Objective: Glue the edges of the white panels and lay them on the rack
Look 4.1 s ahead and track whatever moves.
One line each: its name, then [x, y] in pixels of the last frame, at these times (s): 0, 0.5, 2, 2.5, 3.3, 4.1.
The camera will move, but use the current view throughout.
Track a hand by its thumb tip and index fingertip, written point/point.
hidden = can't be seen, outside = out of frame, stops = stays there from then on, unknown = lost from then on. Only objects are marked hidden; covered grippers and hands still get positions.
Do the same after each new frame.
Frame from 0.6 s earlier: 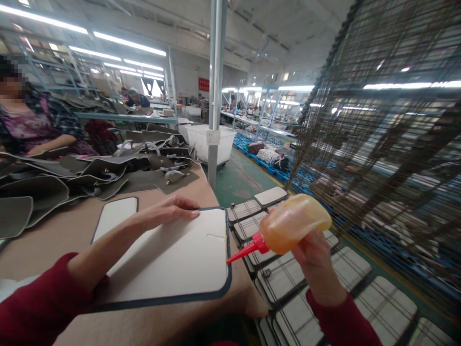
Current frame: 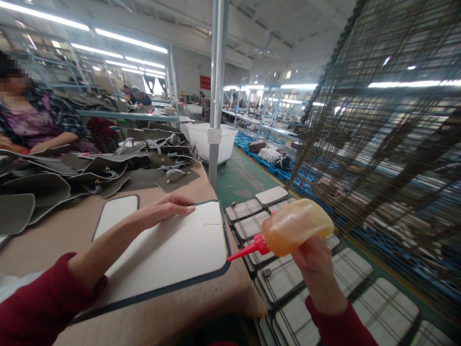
glue bottle with red nozzle: [293, 228] [298, 222] [272, 207] [269, 211] [269, 218] [269, 223]
white panel with dark trim: [164, 254] [165, 252] [183, 250] [180, 254] [185, 246] [186, 227]
left hand: [196, 212]/[200, 215] [195, 204]/[196, 205] [198, 201]/[190, 205] [194, 197]/[193, 200] [194, 187]/[195, 187] [190, 181]/[193, 181]
right hand: [308, 230]/[298, 205] [308, 225]/[311, 206] [282, 207]/[285, 199] [278, 212]/[280, 200] [278, 219]/[279, 204] [280, 225]/[278, 205]

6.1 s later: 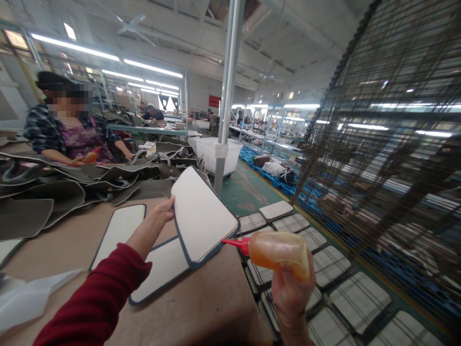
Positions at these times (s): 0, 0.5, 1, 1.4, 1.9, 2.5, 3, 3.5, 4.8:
glue bottle with red nozzle: [276, 252] [285, 232] [233, 244] [227, 243] [225, 247] [285, 214] [285, 214] [286, 221] [289, 230]
white panel with dark trim: hidden hidden [208, 224] [203, 233] [193, 237] [179, 245] [175, 250] [173, 252] [170, 249]
right hand: [283, 257]/[298, 242] [294, 235]/[285, 227] [243, 240]/[235, 235] [236, 237]/[229, 235] [236, 239]/[228, 239] [296, 214]/[292, 206] [295, 215]/[293, 199] [298, 223]/[292, 201] [299, 232]/[291, 205]

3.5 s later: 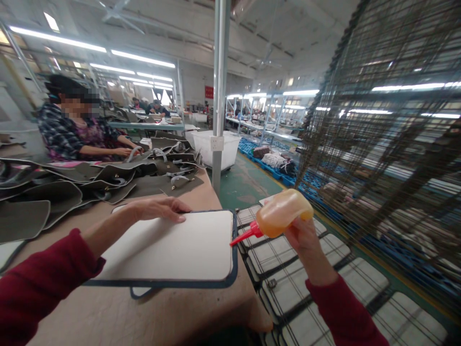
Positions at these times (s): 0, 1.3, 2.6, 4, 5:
glue bottle with red nozzle: [281, 213] [284, 222] [279, 226] [268, 225] [261, 232]
white panel with dark trim: [166, 249] [162, 246] [177, 255] [182, 257] [190, 242]
left hand: [181, 222]/[196, 213] [182, 220]/[193, 219] [188, 223]/[195, 223] [192, 221]/[194, 222] [196, 208]/[194, 210]
right hand: [292, 215]/[288, 192] [294, 225]/[287, 197] [284, 228]/[295, 217] [274, 226]/[281, 215] [267, 234]/[273, 217]

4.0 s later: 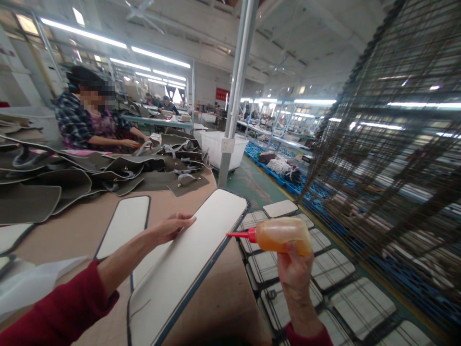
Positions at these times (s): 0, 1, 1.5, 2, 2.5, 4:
glue bottle with red nozzle: [280, 235] [274, 242] [273, 248] [270, 256] [268, 259] [267, 229]
white panel with dark trim: [189, 259] [198, 244] [201, 235] [200, 229] [195, 222] [195, 217]
left hand: [201, 223]/[202, 224] [205, 210]/[203, 212] [202, 206]/[203, 206] [202, 203]/[200, 203] [194, 197]/[190, 198] [194, 194]/[187, 194]
right hand: [287, 238]/[294, 226] [281, 246]/[287, 228] [282, 253]/[285, 231] [278, 260]/[281, 237] [276, 262]/[279, 237] [277, 225]/[277, 211]

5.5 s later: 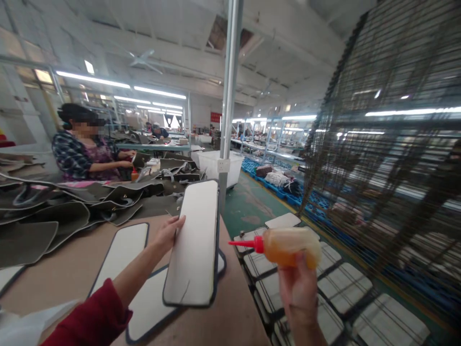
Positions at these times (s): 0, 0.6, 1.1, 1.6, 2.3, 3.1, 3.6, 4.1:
glue bottle with red nozzle: [288, 247] [319, 216] [323, 217] [309, 233] [298, 214] [280, 228] [272, 223] [267, 221]
white panel with dark trim: [195, 242] [191, 264] [188, 268] [183, 272] [175, 285] [214, 276] [215, 267] [216, 266]
left hand: [191, 216]/[187, 218] [192, 234]/[199, 228] [189, 238]/[198, 231] [188, 242]/[196, 235] [191, 250]/[200, 241] [215, 240]/[217, 234] [217, 236]/[218, 226] [220, 235]/[223, 226]
right hand: [299, 249]/[295, 239] [330, 219]/[334, 206] [339, 221]/[338, 197] [328, 236]/[320, 205] [310, 217]/[304, 190] [286, 226]/[293, 220] [275, 228]/[284, 219] [267, 229]/[278, 218]

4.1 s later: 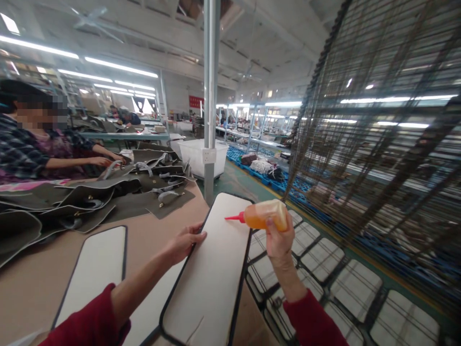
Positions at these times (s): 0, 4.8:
white panel with dark trim: [212, 269] [286, 219]
left hand: [213, 236]/[215, 225] [276, 223]/[273, 222]

